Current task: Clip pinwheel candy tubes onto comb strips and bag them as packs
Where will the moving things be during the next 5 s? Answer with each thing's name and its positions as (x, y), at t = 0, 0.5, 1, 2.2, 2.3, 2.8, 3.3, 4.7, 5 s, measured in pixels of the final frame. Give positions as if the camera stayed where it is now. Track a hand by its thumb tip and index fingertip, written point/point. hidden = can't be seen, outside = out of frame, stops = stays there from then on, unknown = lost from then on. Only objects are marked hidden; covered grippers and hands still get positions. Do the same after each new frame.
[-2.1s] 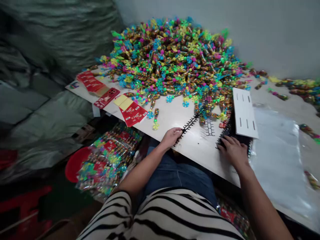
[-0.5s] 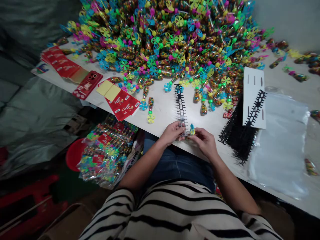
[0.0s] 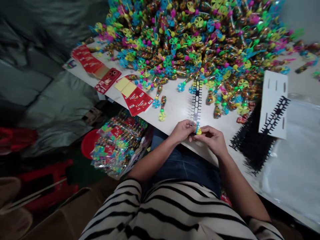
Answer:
candy tube with yellow pinwheel and green cap: (162, 107) (165, 111) (189, 124) (187, 129) (187, 129) (187, 129) (187, 129) (189, 132) (191, 132)
candy tube with yellow pinwheel and green cap: hidden hidden hidden hidden hidden (201, 82) (189, 118) (189, 119) (190, 121)
candy tube with pink pinwheel and yellow cap: hidden hidden hidden (225, 97) (226, 97) (216, 120) (203, 123) stops
left hand: (202, 127)/(198, 127) (164, 109)/(167, 109) (188, 128)/(192, 124) (207, 88)/(206, 88) (211, 88)/(209, 87) (204, 83)/(203, 77) (190, 124)/(189, 118) (191, 125)/(191, 116) (192, 126)/(192, 118)
right hand: (194, 139)/(197, 134) (194, 136)/(195, 132) (196, 132)/(198, 128) (225, 98)/(224, 97) (227, 98)/(226, 98) (216, 124)/(213, 118) (201, 128)/(198, 123) (205, 124)/(203, 120) (204, 128)/(202, 124)

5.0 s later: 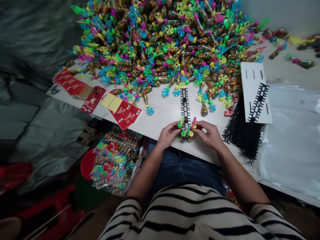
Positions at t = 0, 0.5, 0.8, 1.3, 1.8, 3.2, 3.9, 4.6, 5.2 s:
black comb strip: (185, 112) (181, 112) (182, 110) (181, 110) (181, 110) (181, 110) (180, 113) (177, 109) (177, 109)
candy tube with blue pinwheel and yellow cap: (190, 135) (190, 135) (188, 134) (183, 137) (183, 137) (183, 137) (183, 139) (184, 135) (184, 135)
candy tube with yellow pinwheel and green cap: (183, 135) (183, 136) (182, 133) (176, 136) (176, 136) (176, 136) (176, 138) (177, 135) (177, 135)
candy tube with yellow pinwheel and green cap: (179, 125) (181, 128) (181, 126) (176, 129) (176, 129) (176, 129) (176, 131) (177, 128) (177, 128)
candy tube with pink pinwheel and yellow cap: (194, 125) (193, 125) (188, 125) (184, 129) (184, 129) (184, 129) (183, 131) (184, 128) (184, 128)
candy tube with blue pinwheel and pink cap: hidden hidden hidden hidden hidden (173, 118) (177, 124) stops
candy tube with green pinwheel and pink cap: hidden hidden hidden hidden hidden (191, 118) (184, 123) stops
left hand: (182, 131)/(182, 122) (184, 134)/(186, 126) (182, 130)/(185, 123) (166, 117)/(168, 113) (187, 70)/(193, 64) (175, 122)/(178, 119) (176, 127)/(182, 122) (160, 83)/(164, 82) (175, 50)/(176, 50)
right hand: (193, 131)/(191, 126) (193, 130)/(189, 125) (190, 128)/(185, 123) (208, 110)/(205, 109) (198, 65)/(197, 66) (186, 123)/(189, 122) (183, 126)/(182, 123) (193, 82)/(191, 82) (198, 55)/(198, 53)

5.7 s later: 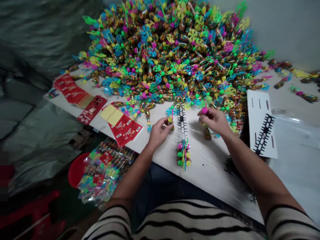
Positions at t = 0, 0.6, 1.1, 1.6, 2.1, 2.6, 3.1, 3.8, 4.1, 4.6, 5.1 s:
black comb strip: (182, 132) (182, 132) (184, 133) (186, 136) (186, 136) (186, 136) (186, 136) (186, 136) (187, 137) (186, 134) (183, 137)
candy tube with blue pinwheel and yellow cap: (188, 163) (188, 163) (185, 167) (184, 170) (184, 170) (184, 170) (184, 170) (184, 170) (186, 174) (184, 170) (182, 171)
candy tube with yellow pinwheel and green cap: (180, 163) (180, 163) (178, 166) (177, 168) (177, 168) (177, 168) (177, 168) (177, 168) (178, 172) (176, 167) (174, 169)
candy tube with yellow pinwheel and green cap: (180, 155) (180, 155) (178, 157) (178, 159) (178, 159) (178, 159) (178, 159) (178, 159) (179, 163) (178, 158) (175, 160)
candy tube with pink pinwheel and yellow cap: (188, 155) (188, 155) (186, 158) (186, 162) (186, 162) (186, 162) (186, 162) (186, 162) (187, 165) (186, 161) (183, 162)
candy tube with blue pinwheel and pink cap: (179, 147) (179, 147) (179, 149) (180, 152) (180, 152) (180, 152) (180, 152) (180, 152) (181, 155) (179, 151) (177, 153)
candy tube with green pinwheel and pink cap: (187, 147) (187, 147) (187, 150) (187, 154) (187, 154) (187, 154) (187, 154) (187, 154) (189, 157) (187, 153) (185, 155)
candy tube with pink pinwheel and yellow cap: (170, 121) (175, 140) (180, 142) (181, 145) (181, 145) (181, 145) (181, 145) (181, 145) (182, 147) (181, 143) (178, 145)
candy tube with green pinwheel and pink cap: (202, 100) (194, 141) (188, 144) (189, 147) (189, 147) (189, 147) (189, 147) (189, 147) (191, 149) (189, 146) (186, 147)
candy tube with pink pinwheel and yellow cap: hidden hidden hidden hidden hidden (185, 85) (176, 126) (180, 133) (183, 132) (183, 129) (180, 132)
candy tube with blue pinwheel and yellow cap: hidden hidden hidden hidden hidden (201, 83) (200, 129) (199, 133) (194, 133) (190, 130) (187, 133)
left hand: (173, 125)/(172, 120) (177, 145)/(179, 137) (179, 145)/(184, 137) (167, 122)/(171, 117) (194, 81)/(194, 81) (185, 88)/(185, 84) (179, 130)/(180, 125) (179, 137)/(183, 130) (181, 136)/(187, 129) (180, 134)/(186, 125) (197, 83)/(199, 83)

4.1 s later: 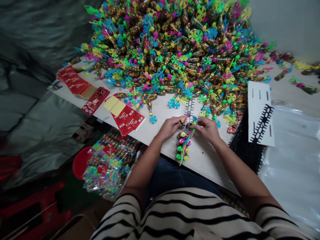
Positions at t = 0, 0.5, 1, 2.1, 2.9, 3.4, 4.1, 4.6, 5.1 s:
candy tube with pink pinwheel and yellow cap: (183, 121) (184, 119) (181, 121) hidden hidden (183, 130) stops
candy tube with blue pinwheel and yellow cap: (194, 123) (190, 120) (188, 122) hidden hidden (190, 131) stops
pinwheel candy tube with pink cap: hidden hidden (200, 66) (182, 126) (186, 123) stops
candy tube with green pinwheel: hidden hidden (222, 47) (194, 126) (193, 122) (191, 124) stops
left hand: (182, 124)/(188, 117) (180, 122)/(186, 113) (197, 72)/(200, 72) (181, 129)/(184, 124) (180, 129)/(186, 119) (176, 130)/(181, 118) (179, 101)/(182, 94) (179, 100)/(183, 94) (178, 98)/(181, 91)
right hand: (191, 126)/(193, 125) (193, 123)/(191, 118) (217, 59)/(215, 55) (192, 131)/(191, 127) (193, 129)/(192, 125) (194, 119)/(189, 117) (215, 96)/(207, 89) (211, 94)/(209, 87) (196, 85)/(202, 71)

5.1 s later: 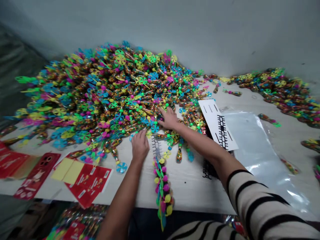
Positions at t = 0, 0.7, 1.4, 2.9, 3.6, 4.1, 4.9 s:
black comb strip: (159, 168) (159, 168) (159, 168) (159, 168) (162, 175) (162, 180) (160, 183)
black comb strip: (222, 132) (224, 137) (231, 140) stops
candy tube with blue pinwheel and yellow cap: (169, 209) (169, 209) (169, 209) (169, 209) (172, 217) stops
candy tube with yellow pinwheel and green cap: (161, 213) (161, 213) (161, 213) (161, 213) (162, 220) (166, 223) (164, 223)
candy tube with yellow pinwheel and green cap: (158, 201) (158, 201) (158, 201) (158, 201) (161, 207) stops
candy tube with pink pinwheel and yellow cap: (167, 198) (167, 198) (167, 198) (167, 198) (170, 205) stops
candy tube with blue pinwheel and pink cap: (158, 190) (158, 190) (158, 190) (158, 190) (160, 195) (161, 199) (161, 199)
candy tube with green pinwheel and pink cap: (166, 188) (166, 188) (166, 188) (166, 188) (169, 193) stops
candy tube with pink pinwheel and yellow cap: (157, 181) (157, 181) (157, 181) (157, 181) (159, 185) (160, 189) (159, 188)
candy tube with green pinwheel and pink cap: (165, 179) (165, 179) (165, 179) (165, 179) (168, 183) stops
pinwheel candy tube with pink cap: (156, 166) (156, 166) (156, 166) (156, 166) (158, 175) (158, 179) (157, 179)
candy tube with green pinwheel: (164, 164) (164, 164) (164, 164) (164, 164) (166, 172) stops
pinwheel candy tube with yellow cap: hidden hidden hidden (149, 155) (156, 157) (158, 160) (156, 160)
candy tube with blue pinwheel and yellow cap: hidden hidden hidden (182, 142) (171, 152) (164, 158) (164, 156)
left hand: (146, 138)/(147, 130) (143, 143)/(145, 135) (114, 181)/(117, 171) (150, 159)/(151, 152) (155, 164)/(158, 154) (155, 166)/(159, 156) (152, 175)/(154, 162)
right hand: (159, 121)/(160, 108) (210, 122)/(208, 119) (209, 145)/(207, 140) (178, 147)/(175, 144) (163, 164)/(166, 157) (162, 164)/(162, 160) (165, 170)/(163, 154)

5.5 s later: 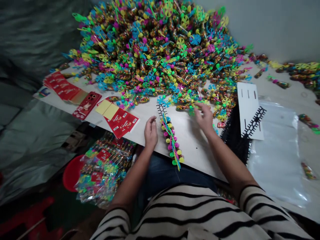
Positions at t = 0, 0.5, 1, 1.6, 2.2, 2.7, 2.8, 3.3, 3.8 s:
black comb strip: (167, 130) (167, 130) (167, 130) (169, 134) (170, 134) stops
candy tube with blue pinwheel and yellow cap: (181, 160) (181, 160) (181, 160) (182, 165) (181, 166) stops
candy tube with yellow pinwheel and green cap: (174, 162) (174, 162) (174, 162) (175, 167) (174, 168) stops
candy tube with yellow pinwheel and green cap: (172, 155) (172, 155) (172, 155) (173, 159) (172, 160) (172, 160) (172, 160) (172, 160) (173, 162)
candy tube with pink pinwheel and yellow cap: (179, 153) (179, 153) (179, 153) (180, 158) (179, 158) (179, 158) (179, 158) (179, 158) (180, 161)
candy tube with blue pinwheel and pink cap: (170, 147) (170, 147) (170, 147) (171, 152) (171, 152) stops
candy tube with green pinwheel and pink cap: (177, 145) (177, 145) (177, 145) (179, 150) (178, 151) stops
candy tube with pink pinwheel and yellow cap: (168, 141) (168, 141) (168, 141) (170, 145) (169, 145) stops
candy tube with green pinwheel and pink cap: (175, 139) (175, 139) (175, 139) (177, 143) (177, 144) stops
pinwheel candy tube with pink cap: (166, 134) (166, 134) (166, 134) (167, 138) stops
candy tube with green pinwheel: (173, 132) (173, 132) (173, 132) (174, 136) (175, 137) stops
candy tube with blue pinwheel and yellow cap: (169, 120) (169, 120) (169, 120) (171, 123) (172, 124) stops
pinwheel candy tube with green cap: hidden hidden (177, 77) (161, 119) (164, 119) stops
pinwheel candy tube with green cap: hidden hidden (205, 85) (171, 116) (170, 118) stops
pinwheel candy tube with pink cap: hidden hidden hidden hidden hidden hidden (171, 85) (150, 106) (161, 116)
pinwheel candy tube with pink cap: hidden hidden hidden hidden hidden hidden (193, 76) (191, 85) (170, 110)
left hand: (155, 121)/(156, 116) (181, 91)/(183, 92) (176, 85)/(179, 83) (161, 123)/(164, 116) (153, 104)/(157, 100) (179, 90)/(180, 85) (173, 88)/(173, 85) (153, 110)/(153, 107) (161, 120)/(163, 113)
right hand: (193, 110)/(191, 105) (191, 90)/(187, 89) (199, 89)/(199, 85) (169, 119)/(167, 117) (190, 94)/(188, 93) (186, 83)/(187, 84) (191, 79)/(191, 81) (187, 91)/(185, 88) (169, 115)/(169, 114)

